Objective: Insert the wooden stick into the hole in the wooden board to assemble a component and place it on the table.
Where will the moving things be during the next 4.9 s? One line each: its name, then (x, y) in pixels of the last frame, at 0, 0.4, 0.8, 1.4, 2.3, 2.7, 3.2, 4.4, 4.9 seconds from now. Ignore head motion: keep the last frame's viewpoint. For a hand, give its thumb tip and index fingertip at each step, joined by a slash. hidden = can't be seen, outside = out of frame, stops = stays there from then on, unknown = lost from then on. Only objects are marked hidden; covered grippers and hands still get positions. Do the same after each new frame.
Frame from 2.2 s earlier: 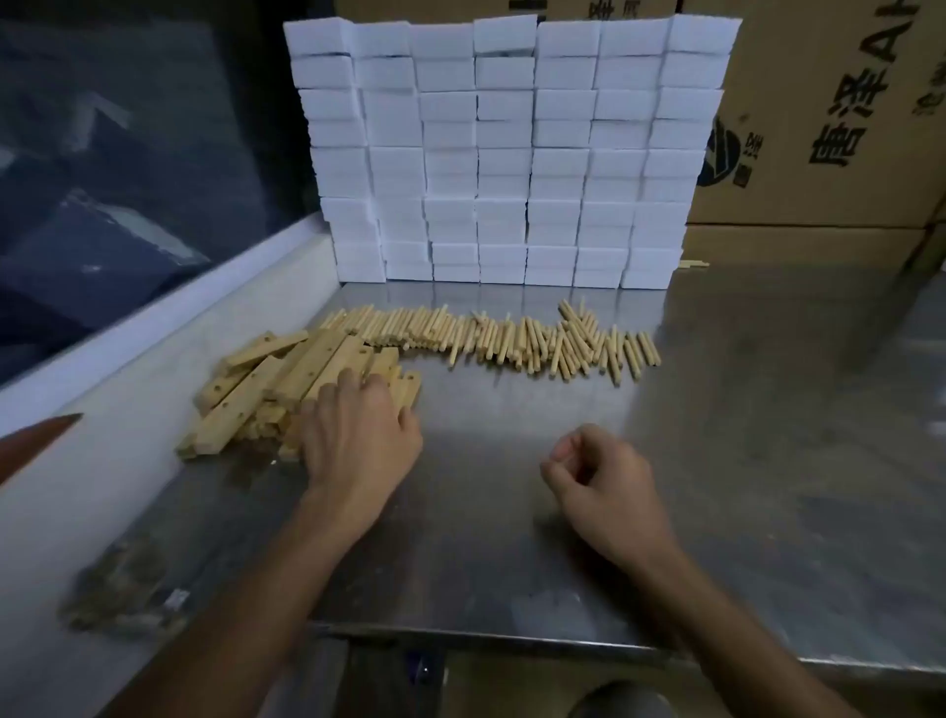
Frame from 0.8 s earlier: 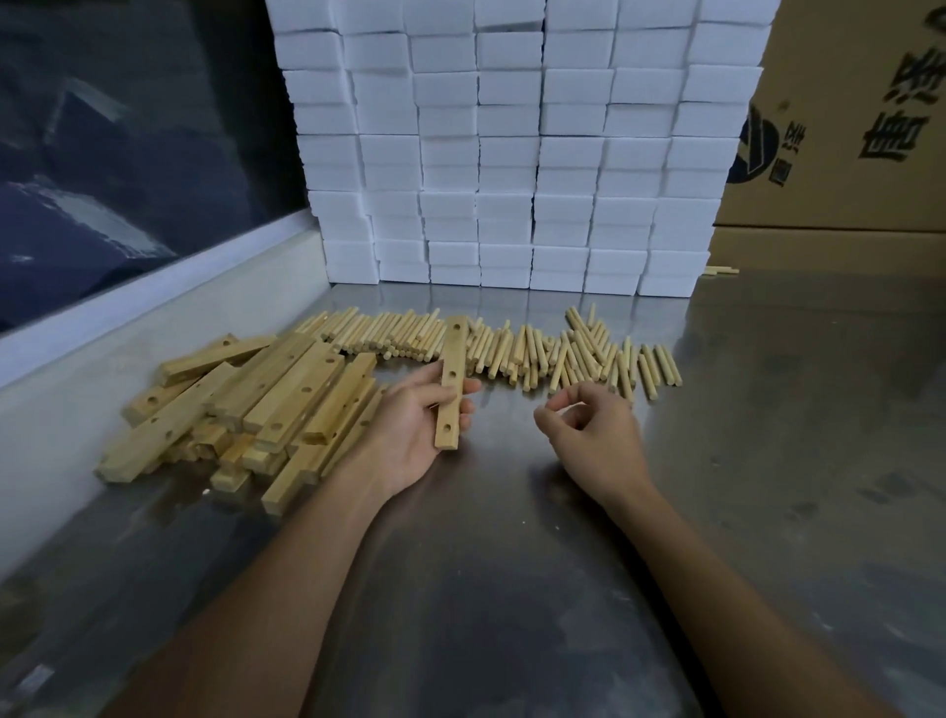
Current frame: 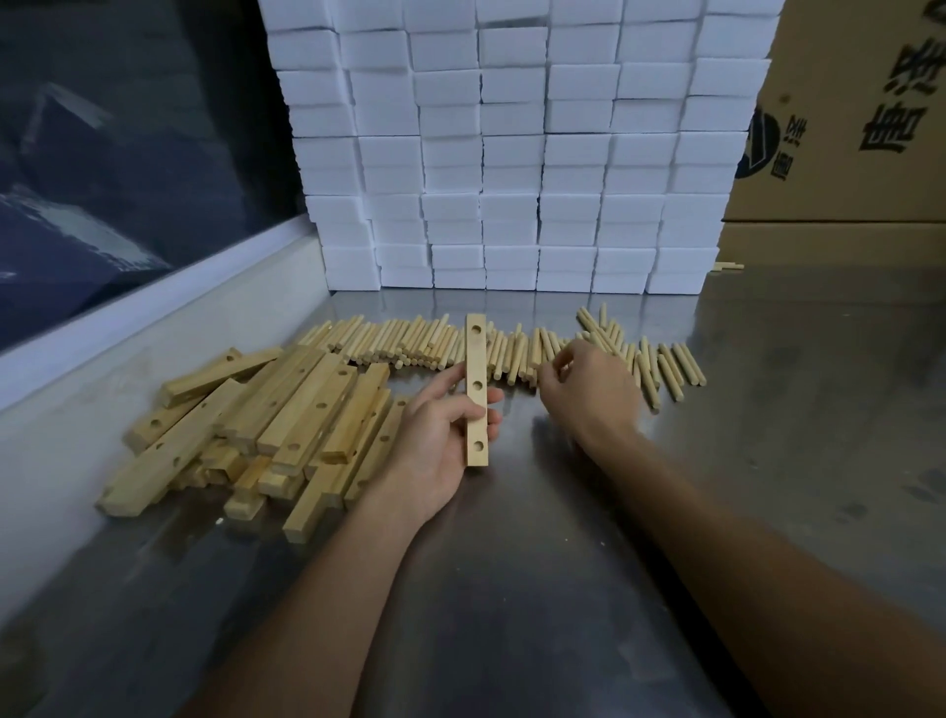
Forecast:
wooden board with holes: (476, 389) (475, 392) (475, 394) (467, 391) (452, 387) (448, 387) (445, 376) (460, 385) (470, 385)
round wooden stick: hidden hidden hidden (525, 330) (508, 338) (494, 343) (504, 346) (510, 367) (524, 368)
left hand: (482, 415)/(480, 363) (482, 414)/(489, 372) (483, 413)/(490, 373) (474, 342)/(477, 372) (466, 337)/(469, 324) (460, 335)/(465, 327) (475, 338)/(458, 311) (485, 360)/(472, 387) (498, 367)/(494, 341)
right hand: (547, 358)/(557, 369) (534, 354)/(549, 362) (533, 350)/(549, 364) (555, 341)/(554, 341) (546, 357)/(539, 343) (532, 365)/(525, 349) (535, 357)/(531, 349) (533, 381)/(525, 382) (546, 362)/(531, 396)

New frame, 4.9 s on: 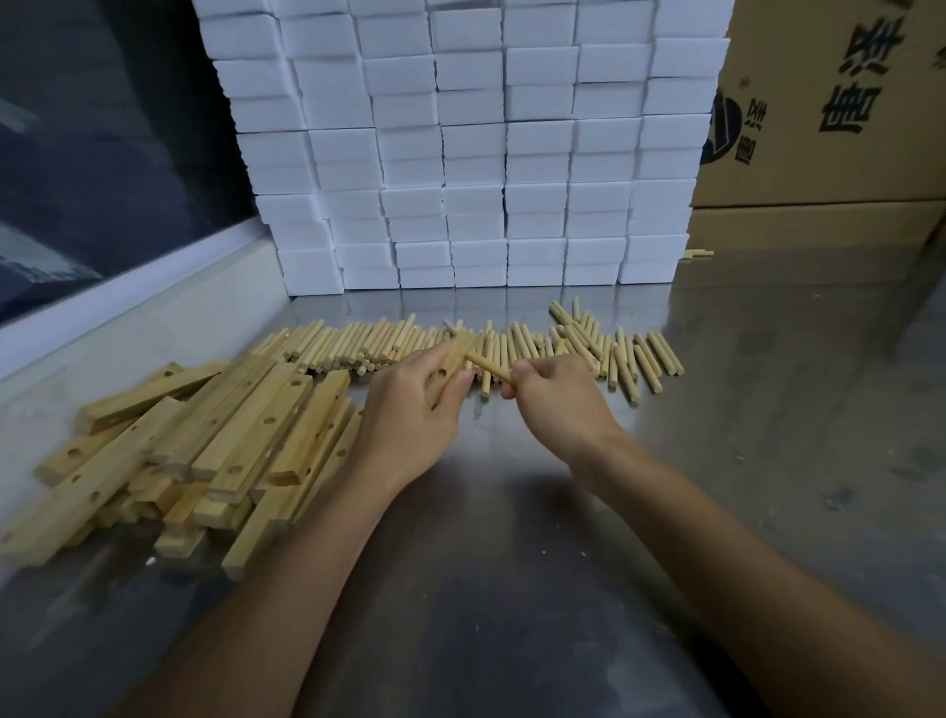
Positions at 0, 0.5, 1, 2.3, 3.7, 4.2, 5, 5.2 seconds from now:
wooden board with holes: (435, 389) (422, 359) (416, 359) (432, 354) (462, 375) (466, 374) (470, 376) (485, 387)
round wooden stick: (492, 367) (472, 297) (449, 290) (465, 281) (530, 333) (538, 333) (529, 321) (525, 300)
round wooden stick: hidden hidden hidden (522, 344) (502, 382) (505, 383) (520, 365) (512, 344)
left hand: (464, 368)/(458, 340) (426, 363)/(434, 386) (413, 361)/(416, 360) (428, 367)/(436, 378) (471, 374)/(481, 377) (468, 376)/(481, 371) (465, 375)/(481, 401) (480, 376)/(507, 388)
right hand: (516, 360)/(501, 398) (560, 345)/(549, 382) (455, 397)/(478, 399) (528, 346)/(520, 379) (477, 372)/(489, 381) (483, 379)/(499, 403) (499, 370)/(485, 376) (494, 355)/(489, 363)

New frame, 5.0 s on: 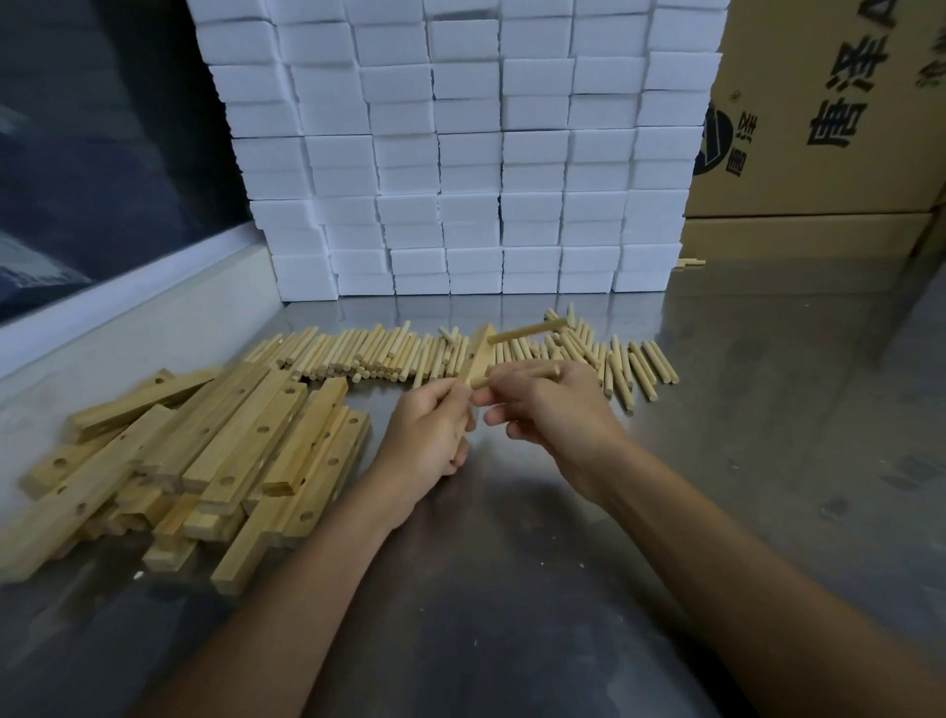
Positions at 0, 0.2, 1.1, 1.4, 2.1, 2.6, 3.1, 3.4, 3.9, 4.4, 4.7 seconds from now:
wooden board with holes: (467, 385) (482, 396) (454, 397) (443, 398) (422, 395) (418, 397) (429, 399) (435, 401) stops
round wooden stick: (526, 330) (523, 309) (433, 312) (442, 306) (412, 305) (421, 301) (434, 302) (442, 301) (451, 314) (450, 314) (442, 312)
round wooden stick: (517, 375) (509, 353) (452, 348) (446, 345) (417, 343) (417, 342) (429, 342) (437, 343) (451, 349) stops
round wooden stick: (621, 382) (621, 382) hidden hidden (532, 354) (521, 361) (496, 367) (472, 386) (456, 386) (452, 389) (449, 384)
left hand: (462, 384)/(478, 410) (477, 385)/(504, 397) (454, 393)/(468, 392) (440, 390)/(457, 392) (423, 385)/(442, 383) (419, 389)/(438, 380) (429, 388)/(452, 381) (439, 392)/(466, 382) (433, 399)/(464, 381) (428, 402)/(463, 387) (428, 403)/(467, 393)
right hand: (496, 379)/(482, 385) (491, 364)/(486, 372) (610, 396)/(624, 398) (630, 399)/(635, 400) (539, 370)/(518, 343) (535, 372)/(502, 332) (494, 355)/(487, 361) (471, 380)/(469, 378) (447, 396)/(451, 398) (441, 395)/(442, 398) (423, 399)/(443, 407)

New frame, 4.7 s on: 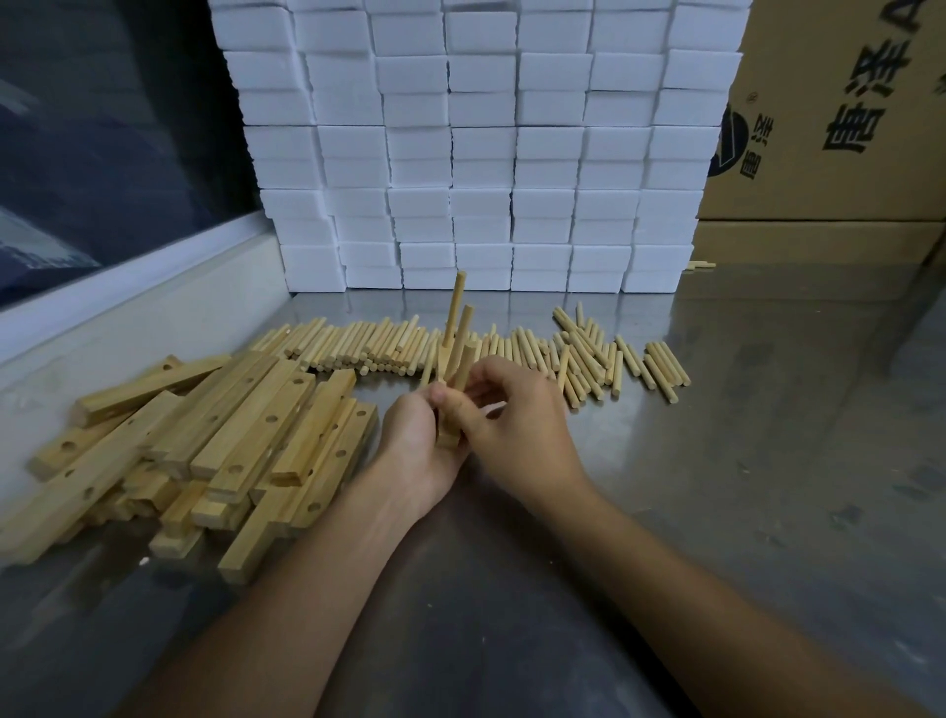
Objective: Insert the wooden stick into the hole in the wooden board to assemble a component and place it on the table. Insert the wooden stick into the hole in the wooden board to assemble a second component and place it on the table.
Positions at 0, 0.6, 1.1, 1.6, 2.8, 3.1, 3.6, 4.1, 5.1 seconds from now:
wooden board with holes: (448, 391) (447, 387) (451, 384) (513, 329) (431, 299) stops
wooden board with holes: (313, 426) (313, 426) (313, 426) (313, 426) (313, 426) (313, 426) (313, 426) (283, 460) (462, 412)
round wooden stick: (454, 306) (448, 303) (407, 316) (478, 268) (397, 267) stops
round wooden stick: (460, 342) (463, 338) (457, 335) (525, 285) (432, 268) stops
round wooden stick: (461, 379) (479, 379) (514, 361) (572, 302) (464, 268) stops
left hand: (436, 397)/(476, 389) (448, 383)/(479, 391) (451, 376)/(462, 378) (460, 387)/(465, 391) (465, 388)/(461, 382) (464, 389)/(459, 386) (454, 391)/(448, 399) (364, 395)/(350, 378) (483, 388)/(465, 361)
right hand: (434, 393)/(454, 402) (448, 419)/(467, 430) (493, 406)/(496, 409) (550, 339)/(550, 344) (473, 298)/(475, 294) (472, 290)/(476, 289) (494, 284)/(489, 284) (573, 335)/(567, 329) (497, 387)/(491, 384)

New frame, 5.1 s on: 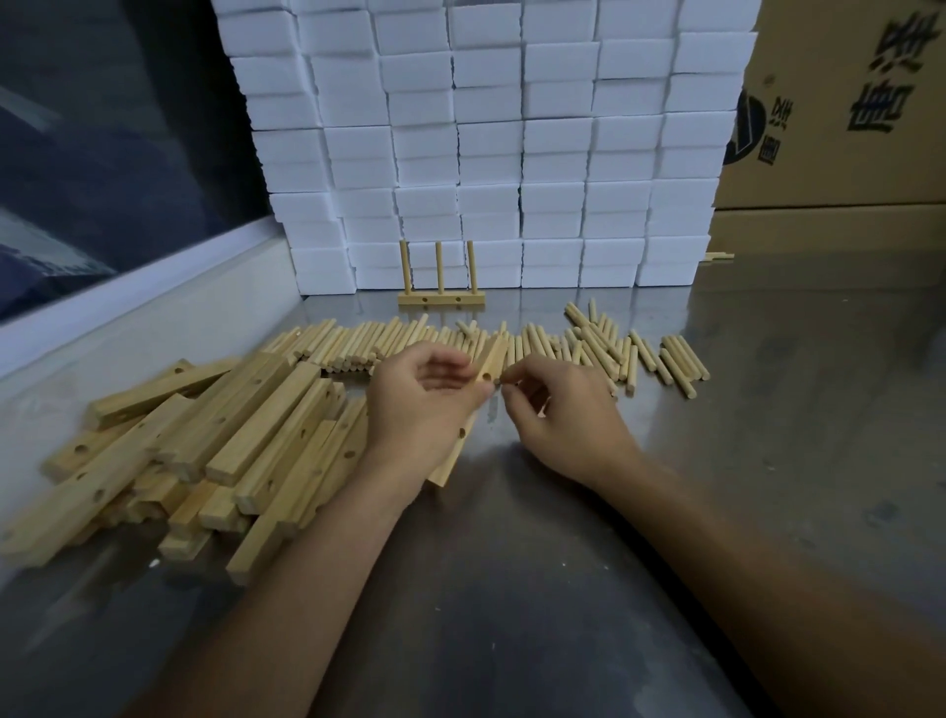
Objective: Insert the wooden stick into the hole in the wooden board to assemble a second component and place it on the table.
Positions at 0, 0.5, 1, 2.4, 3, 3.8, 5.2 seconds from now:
wooden board with holes: (469, 410) (488, 393) (445, 384) (454, 391) (448, 401) (446, 381) (480, 415)
round wooden stick: hidden hidden hidden (541, 325) (556, 322) (505, 347) (524, 330)
left hand: (491, 385)/(472, 358) (477, 371)/(486, 365) (436, 361)/(451, 365) (456, 368)/(466, 369) (462, 362)/(462, 376) (473, 366)/(452, 328) (483, 373)/(505, 383)
right hand: (506, 384)/(500, 381) (495, 376)/(486, 368) (546, 361)/(552, 353) (568, 351)/(563, 351) (563, 332)/(539, 366) (517, 353)/(506, 334) (522, 350)/(511, 334)

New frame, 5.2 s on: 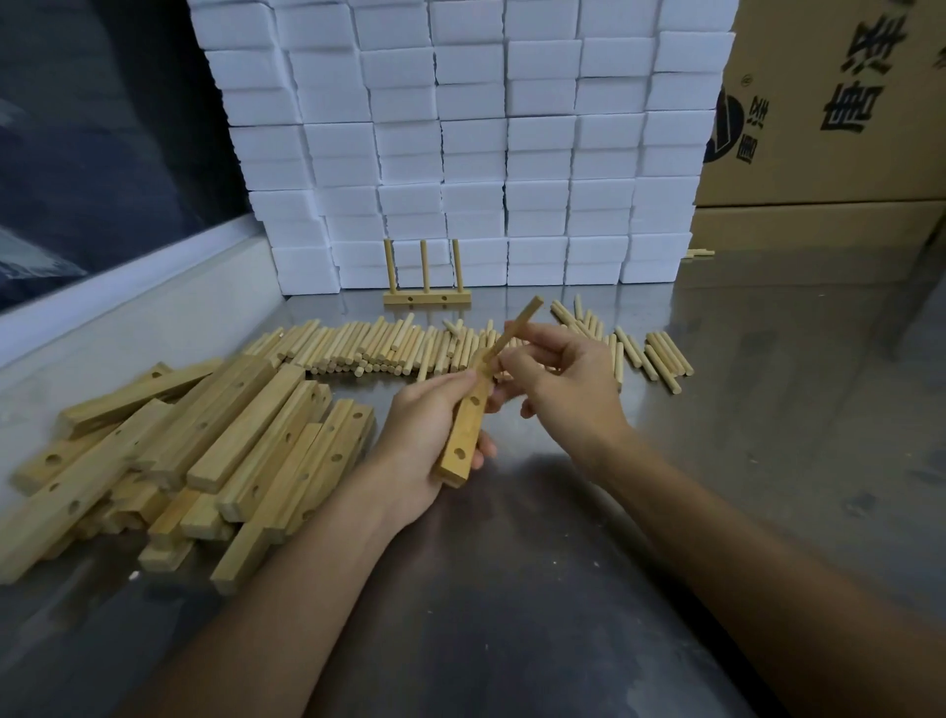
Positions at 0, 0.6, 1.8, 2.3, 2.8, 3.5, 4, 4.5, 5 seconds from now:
wooden board with holes: (469, 415) (446, 400) (419, 394) (428, 395) (430, 401) (441, 400) (439, 401) (428, 399) (430, 400)
round wooden stick: (511, 329) (466, 315) (429, 307) (449, 312) (452, 312) (477, 321) (471, 318) (451, 299) (458, 299)
round wooden stick: hidden hidden (472, 355) (468, 365) (458, 366) (463, 366) (462, 360) (442, 344) (446, 346)
left hand: (471, 373)/(493, 382) (447, 373)/(470, 378) (418, 358)/(442, 373) (424, 360)/(445, 376) (431, 363)/(450, 379) (439, 369)/(463, 377) (438, 369)/(458, 384) (428, 369)/(451, 378) (430, 369)/(454, 378)
right hand: (510, 349)/(498, 333) (538, 373)/(566, 393) (521, 342)/(505, 348) (511, 338)/(498, 345) (488, 344)/(474, 345) (469, 329)/(478, 347) (454, 344)/(471, 366) (487, 381)/(490, 380) (566, 388)/(588, 407)

